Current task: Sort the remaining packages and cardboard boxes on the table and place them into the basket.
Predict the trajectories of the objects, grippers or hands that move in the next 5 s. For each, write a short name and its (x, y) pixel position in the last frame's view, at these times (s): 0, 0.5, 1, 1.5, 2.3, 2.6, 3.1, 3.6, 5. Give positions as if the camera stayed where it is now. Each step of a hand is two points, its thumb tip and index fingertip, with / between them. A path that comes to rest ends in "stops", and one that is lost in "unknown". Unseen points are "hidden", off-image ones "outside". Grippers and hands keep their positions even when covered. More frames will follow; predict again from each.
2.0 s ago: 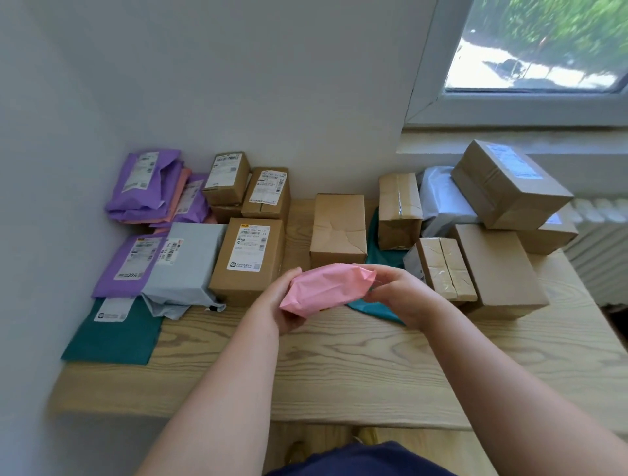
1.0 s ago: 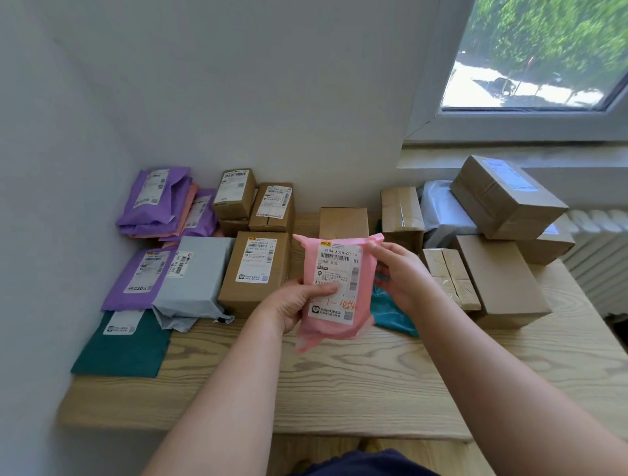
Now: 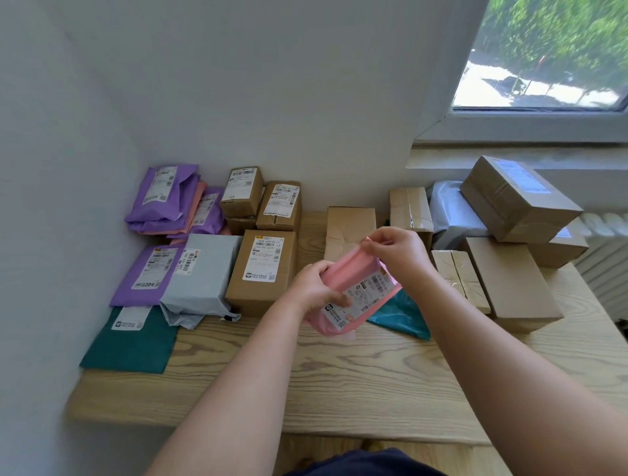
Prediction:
pink plastic mailer with white label: (355, 292) (349, 269) (331, 239) (332, 236) (316, 233) (321, 245) (352, 238) (370, 236) outside
left hand: (353, 305)/(344, 268) (346, 278)/(337, 263) (330, 246)/(324, 244) (330, 245)/(324, 240) (319, 232)/(314, 235) (317, 238)/(312, 247) (335, 271)/(316, 270) (310, 248)/(331, 251) outside
right hand: (362, 240)/(361, 242) (394, 220)/(395, 215) (378, 249)/(380, 250) (382, 247)/(381, 250) (365, 261)/(363, 263) (367, 258)/(365, 261) (385, 230)/(380, 233) (439, 256)/(431, 250) outside

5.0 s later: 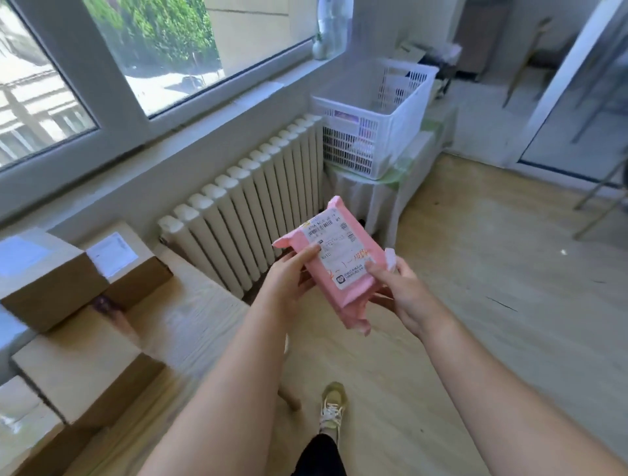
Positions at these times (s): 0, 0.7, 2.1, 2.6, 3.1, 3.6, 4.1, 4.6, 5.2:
pink plastic mailer with white label: (338, 257) (426, 127) (373, 102) (367, 125) (369, 122) (384, 103) hidden hidden hidden
left hand: (320, 249)/(321, 251) (417, 132)/(412, 133) (369, 115)/(366, 122) unknown
right hand: (363, 264)/(368, 259) (435, 135)/(431, 142) (383, 105)/(377, 109) (378, 128)/(371, 133) (377, 124)/(370, 130) (361, 77)/(356, 91) (362, 84)/(354, 96) (381, 146)/(379, 168) (265, 273)/(256, 288)

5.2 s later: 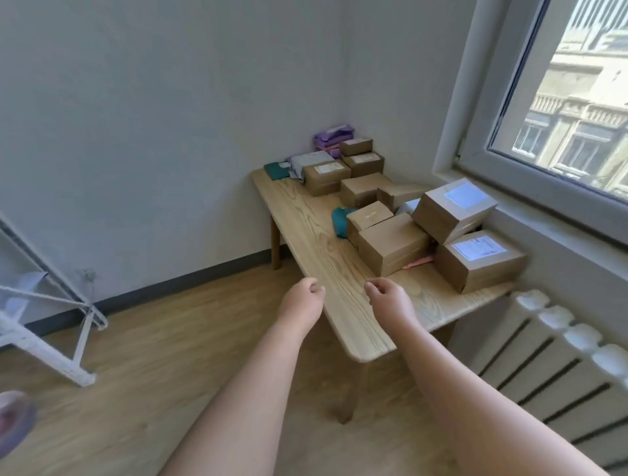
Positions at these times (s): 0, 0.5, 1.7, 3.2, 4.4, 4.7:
large cardboard box with shipping label and orange writing: (453, 209) (453, 209) (454, 209) (309, 212) stops
left hand: (320, 283)/(316, 274) (318, 210)/(317, 208) (427, 184)/(431, 196) (294, 195)/(294, 198) (299, 191)/(300, 195) (299, 191)/(301, 194)
right hand: (368, 280)/(364, 279) (350, 216)/(351, 216) (458, 209)/(454, 218) (299, 197)/(312, 205) (305, 195)/(307, 203) (300, 197)/(307, 203)

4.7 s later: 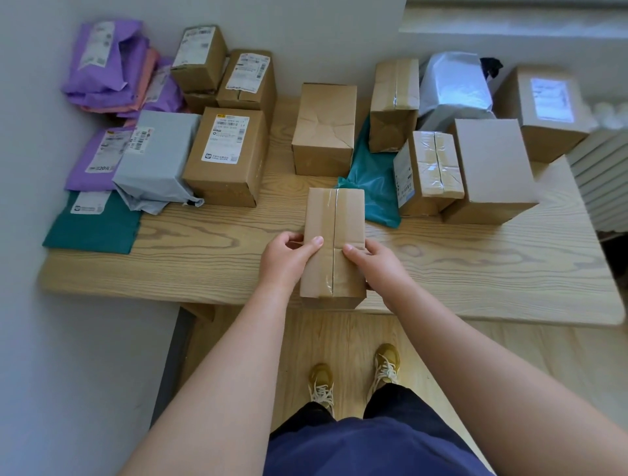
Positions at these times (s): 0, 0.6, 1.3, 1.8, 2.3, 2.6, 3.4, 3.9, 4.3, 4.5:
large cardboard box with shipping label and orange writing: (334, 246) (322, 250) (330, 242) (331, 223) (338, 223) (330, 224) (334, 222) (330, 226) (329, 229) (326, 232)
left hand: (320, 236)/(306, 235) (280, 240)/(285, 265) (288, 228)/(295, 252) (315, 208)/(308, 213) (300, 195)/(309, 209) (286, 224)/(306, 249) (323, 242)/(307, 210) (309, 201)/(309, 215) (312, 221)/(311, 224) (303, 208)/(312, 227)
right hand: (345, 244)/(348, 238) (365, 251)/(366, 239) (361, 235)/(363, 242) (357, 206)/(361, 209) (368, 204)/(366, 214) (367, 202)/(365, 210) (358, 224)/(361, 208) (364, 202)/(359, 220) (358, 223)/(355, 224) (354, 233)/(353, 236)

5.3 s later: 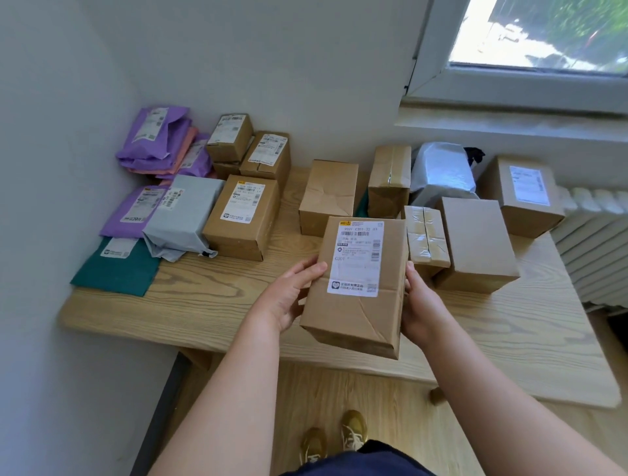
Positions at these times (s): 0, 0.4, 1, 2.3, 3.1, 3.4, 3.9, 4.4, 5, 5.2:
large cardboard box with shipping label and orange writing: (356, 285) (338, 261) (241, 207) (140, 209) (125, 201) stops
small taped cardboard box: (426, 239) (426, 239) (426, 239) (426, 239) (426, 239) (426, 239) (414, 238) (402, 242) (309, 292) (307, 297)
left hand: (329, 269)/(327, 261) (321, 256)/(326, 255) (198, 187)/(194, 196) (91, 210)/(95, 212) (265, 196)/(271, 192) (343, 207)/(348, 204) (413, 242)/(391, 235) (384, 235)/(385, 239) (301, 288)/(294, 281) (297, 293)/(289, 286)
right hand: (404, 262)/(384, 270) (380, 239)/(367, 252) (251, 177)/(254, 193) (136, 198)/(136, 195) (316, 217)/(313, 216) (394, 221)/(390, 218) (439, 234)/(439, 229) (420, 233)/(424, 236) (312, 287)/(324, 282) (309, 294)/(323, 289)

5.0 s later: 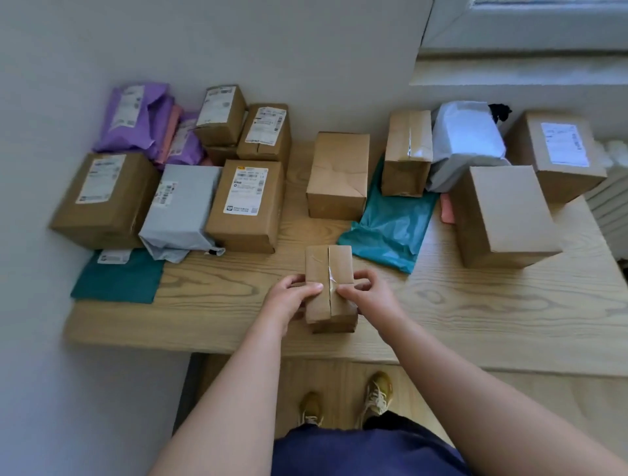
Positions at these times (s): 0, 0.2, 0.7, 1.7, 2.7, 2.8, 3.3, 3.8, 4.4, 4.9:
small taped cardboard box: (330, 287) (329, 291) (329, 290) (333, 280) (343, 270) (342, 269) (344, 269) (351, 262) (354, 257) (349, 243)
left hand: (323, 287)/(314, 278) (320, 293)/(308, 284) (320, 290)/(312, 287) (320, 295)/(311, 287) (327, 270)/(325, 271) (327, 271)/(324, 272) (329, 268)/(319, 268) (322, 243)/(309, 245) (312, 250)/(325, 271) (308, 248)/(315, 264)
right hand: (336, 286)/(347, 277) (332, 293)/(345, 283) (334, 292)/(344, 283) (346, 292)/(355, 283) (351, 272)/(358, 279) (351, 273)/(360, 281) (357, 278)/(358, 280) (391, 278)/(381, 269) (392, 280)/(382, 275) (380, 254)/(377, 262)

